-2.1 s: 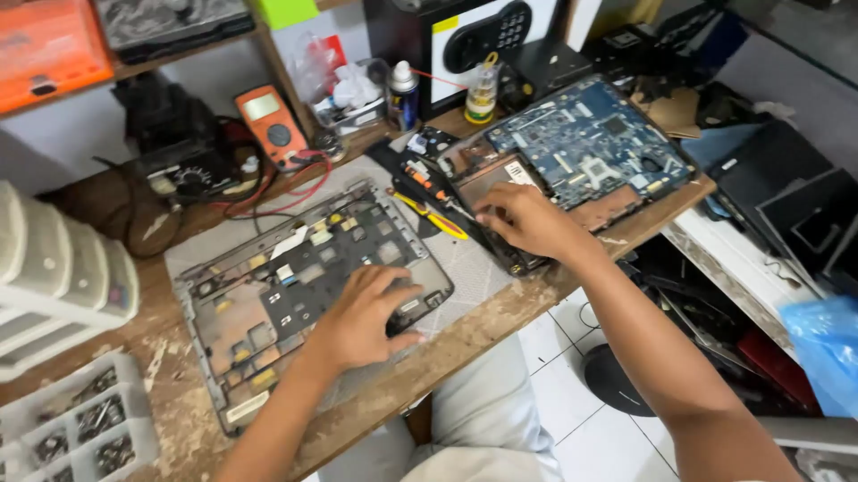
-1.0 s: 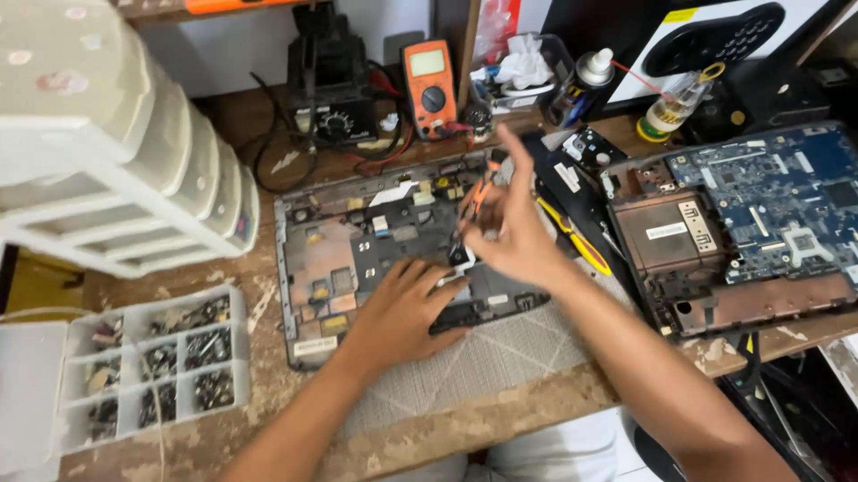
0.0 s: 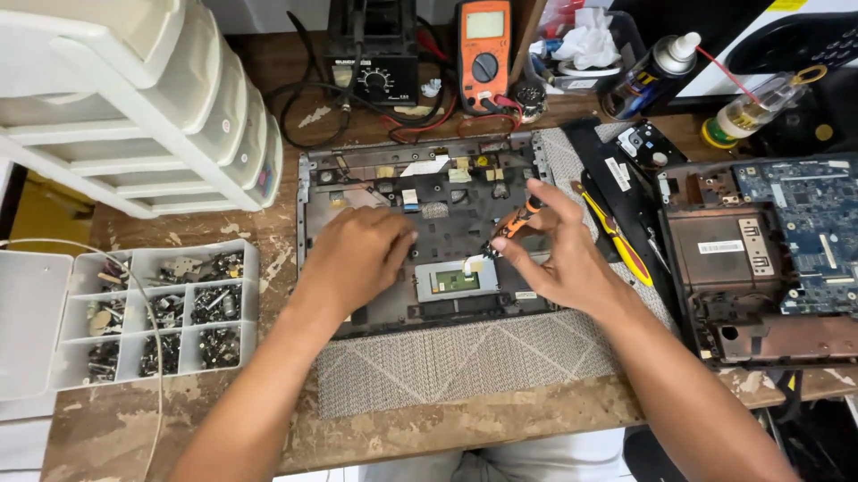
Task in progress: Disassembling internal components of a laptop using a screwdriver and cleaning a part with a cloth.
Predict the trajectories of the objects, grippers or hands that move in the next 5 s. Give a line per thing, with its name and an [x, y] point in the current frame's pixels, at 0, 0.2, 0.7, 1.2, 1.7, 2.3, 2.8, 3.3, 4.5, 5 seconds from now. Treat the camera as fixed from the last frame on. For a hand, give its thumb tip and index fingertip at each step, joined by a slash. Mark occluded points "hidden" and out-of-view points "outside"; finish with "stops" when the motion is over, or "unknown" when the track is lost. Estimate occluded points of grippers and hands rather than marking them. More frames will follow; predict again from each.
orange and black screwdriver: [515, 222] [528, 210] [560, 189] [532, 208] [518, 224] [529, 217] [526, 220] [529, 252] [522, 268] [538, 261]
left hand: [409, 239]/[411, 233] [428, 272]/[427, 244] [436, 268]/[437, 252] [428, 283]/[469, 270] [419, 261]/[443, 257] [400, 280]/[403, 272] [406, 288]/[405, 282] [414, 281]/[411, 278] [491, 279]/[507, 253] [537, 271]/[553, 256]
right hand: [512, 245]/[535, 189] [515, 227]/[549, 166] [546, 209]/[578, 139] [512, 220]/[543, 155] [503, 240]/[534, 177] [517, 228]/[546, 166] [513, 232]/[543, 174] [504, 262]/[527, 223] [510, 279]/[484, 241] [503, 277]/[530, 277]

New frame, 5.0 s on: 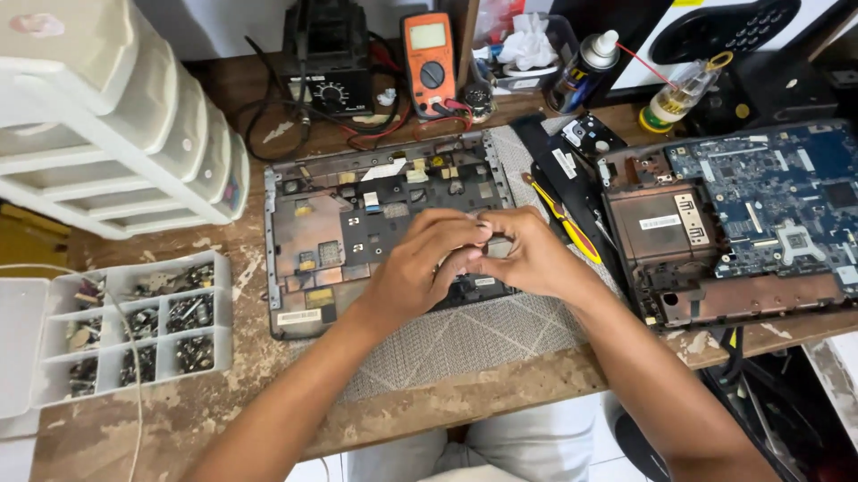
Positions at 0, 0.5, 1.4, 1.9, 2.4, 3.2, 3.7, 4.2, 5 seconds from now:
orange and black screwdriver: [479, 241] [472, 244] [474, 247] [467, 248] [460, 249] stops
left hand: [480, 251]/[491, 235] [488, 251]/[484, 233] [478, 259]/[487, 239] [473, 257]/[480, 241] [472, 262]/[473, 241] [480, 263]/[461, 246] [476, 261]/[465, 239] [480, 264]/[472, 244] [474, 258]/[466, 240]
right hand: [454, 260]/[476, 257] [459, 259]/[475, 251] [468, 269]/[456, 265] [471, 266]/[446, 259] [457, 269]/[454, 269] [452, 278]/[454, 257] [455, 270]/[457, 253] [461, 267]/[464, 256] [455, 273]/[452, 258]

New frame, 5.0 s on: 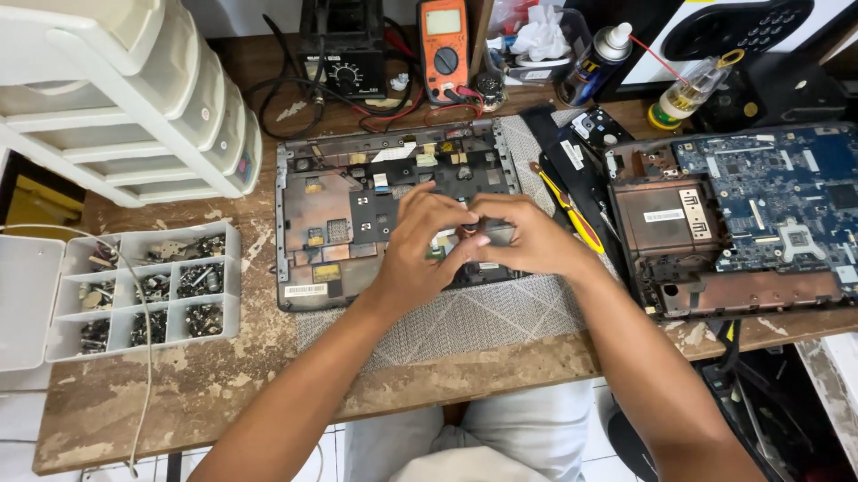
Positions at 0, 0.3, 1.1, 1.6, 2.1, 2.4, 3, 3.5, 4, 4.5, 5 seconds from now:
orange and black screwdriver: [468, 230] [476, 213] [504, 172] [505, 170] [501, 175] [504, 175] [418, 201] [397, 218] [394, 219] [394, 225] [380, 236]
left hand: [482, 238]/[476, 219] [456, 212]/[462, 180] [456, 228]/[461, 226] [419, 215]/[424, 217] [412, 220]/[420, 224] [407, 212]/[415, 213] [372, 235]/[374, 233] [374, 282]/[372, 255] [380, 280]/[373, 253] [386, 275]/[381, 250] [381, 277]/[379, 247]
right hand: [463, 252]/[461, 237] [471, 228]/[468, 223] [499, 181]/[504, 166] [499, 181]/[507, 166] [493, 185]/[501, 167] [494, 186]/[503, 168] [412, 218]/[434, 158] [395, 236]/[408, 183] [394, 235]/[401, 189] [388, 238]/[397, 194] [391, 254]/[381, 215]

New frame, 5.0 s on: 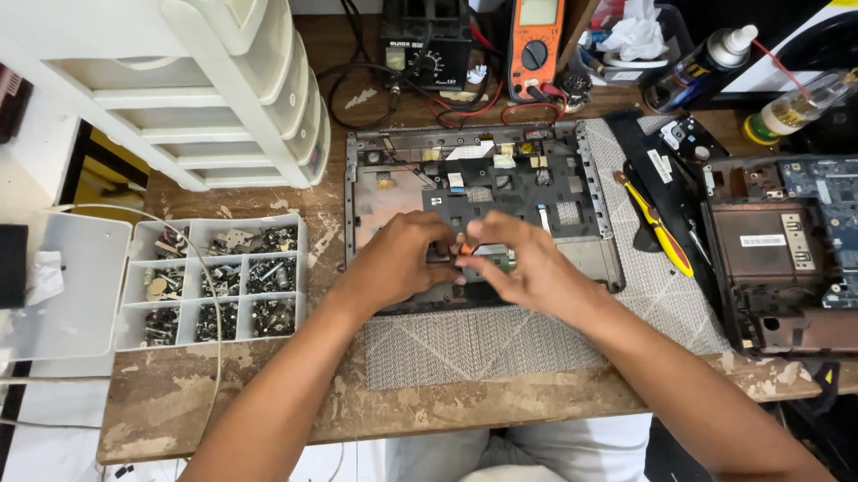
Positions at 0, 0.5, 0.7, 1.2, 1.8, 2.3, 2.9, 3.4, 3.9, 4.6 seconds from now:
orange and black screwdriver: [466, 246] [478, 232] [478, 231] [476, 229] [486, 234] [474, 235] [490, 236] [486, 231] [480, 233] [472, 237]
left hand: [458, 287]/[457, 255] [476, 248]/[486, 194] [477, 234]/[487, 204] [485, 240]/[483, 215] [483, 235]/[494, 227] [496, 235]/[486, 230] [499, 241]/[500, 232] [489, 232]/[493, 226] [482, 238]/[490, 230] [491, 250]/[482, 230]
right hand: [473, 265]/[475, 225] [469, 254]/[489, 212] [469, 254]/[486, 224] [472, 257]/[476, 220] [462, 253]/[474, 243] [463, 258]/[479, 263] [470, 264]/[472, 259] [475, 251]/[470, 253] [476, 249]/[468, 261] [469, 250]/[470, 242]

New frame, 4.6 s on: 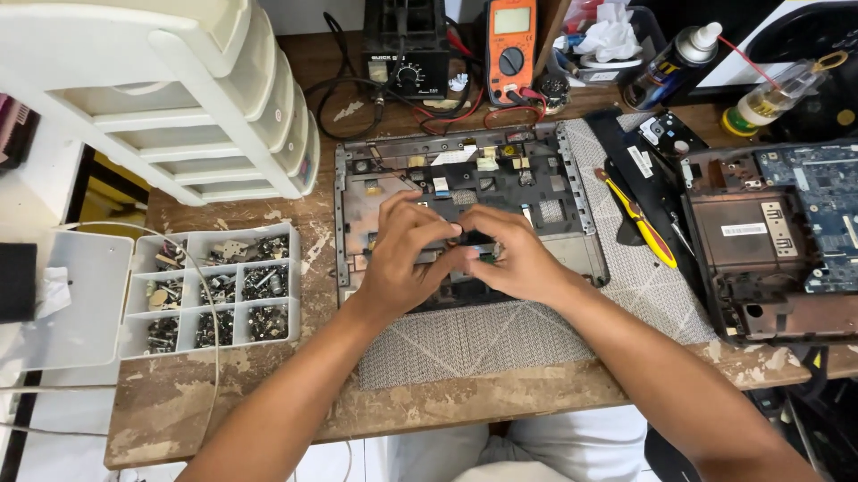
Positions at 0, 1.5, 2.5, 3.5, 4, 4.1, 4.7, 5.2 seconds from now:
orange and black screwdriver: [453, 237] [449, 227] [452, 228] [452, 236] [457, 230] [457, 232] [450, 233] [433, 231]
left hand: [471, 248]/[461, 229] [454, 235]/[462, 214] [451, 233]/[459, 218] [465, 245]/[469, 207] [449, 239]/[467, 208] [453, 242]/[468, 212] [451, 240]/[458, 227] [442, 228]/[440, 208]

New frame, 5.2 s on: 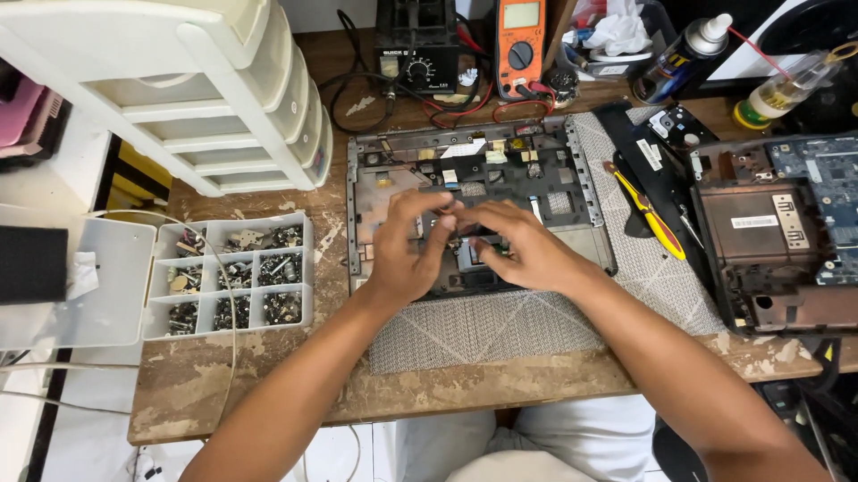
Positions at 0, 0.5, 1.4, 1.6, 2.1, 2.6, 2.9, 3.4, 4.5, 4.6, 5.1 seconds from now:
orange and black screwdriver: [444, 218] [416, 195] [408, 198] [410, 200] [429, 202] [426, 230] [424, 230] [425, 232] hidden hidden hidden
left hand: [453, 215]/[451, 195] [393, 183]/[374, 164] [388, 180]/[367, 163] [404, 189]/[398, 165] [437, 198]/[443, 177] [441, 227]/[454, 210] [443, 228]/[452, 210] [441, 235]/[457, 207] [452, 252]/[450, 252] stops
right hand: [471, 242]/[448, 223] [476, 241]/[473, 233] [502, 209]/[498, 207] [509, 206]/[506, 203] [515, 215]/[508, 210] [512, 218]/[504, 214] [509, 219]/[505, 214] [524, 211]/[513, 208] [541, 255]/[529, 248] [541, 256]/[529, 249] [521, 236]/[513, 232]

